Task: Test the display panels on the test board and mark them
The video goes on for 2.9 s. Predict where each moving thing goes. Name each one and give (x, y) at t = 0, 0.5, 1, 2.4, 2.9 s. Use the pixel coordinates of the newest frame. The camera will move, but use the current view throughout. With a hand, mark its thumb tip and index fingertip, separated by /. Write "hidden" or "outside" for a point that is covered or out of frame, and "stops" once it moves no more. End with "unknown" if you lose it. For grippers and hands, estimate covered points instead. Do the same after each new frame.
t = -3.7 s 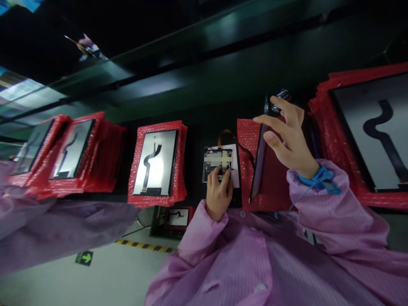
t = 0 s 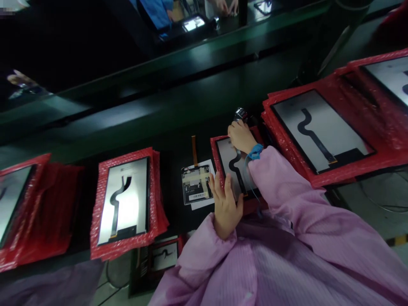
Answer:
display panel with black flex cable: (237, 167) (242, 161) hidden (127, 206) (127, 206)
red bubble-wrap sleeve: (238, 173) (242, 165) hidden (128, 212) (128, 212)
display panel on red bubble-wrap sleeve: (317, 132) (317, 132) (317, 132) (320, 134) (258, 167)
right hand: (232, 135)/(228, 135) (241, 115)/(236, 117) (229, 129)/(224, 115) (315, 182)/(314, 184) (298, 199)/(299, 185)

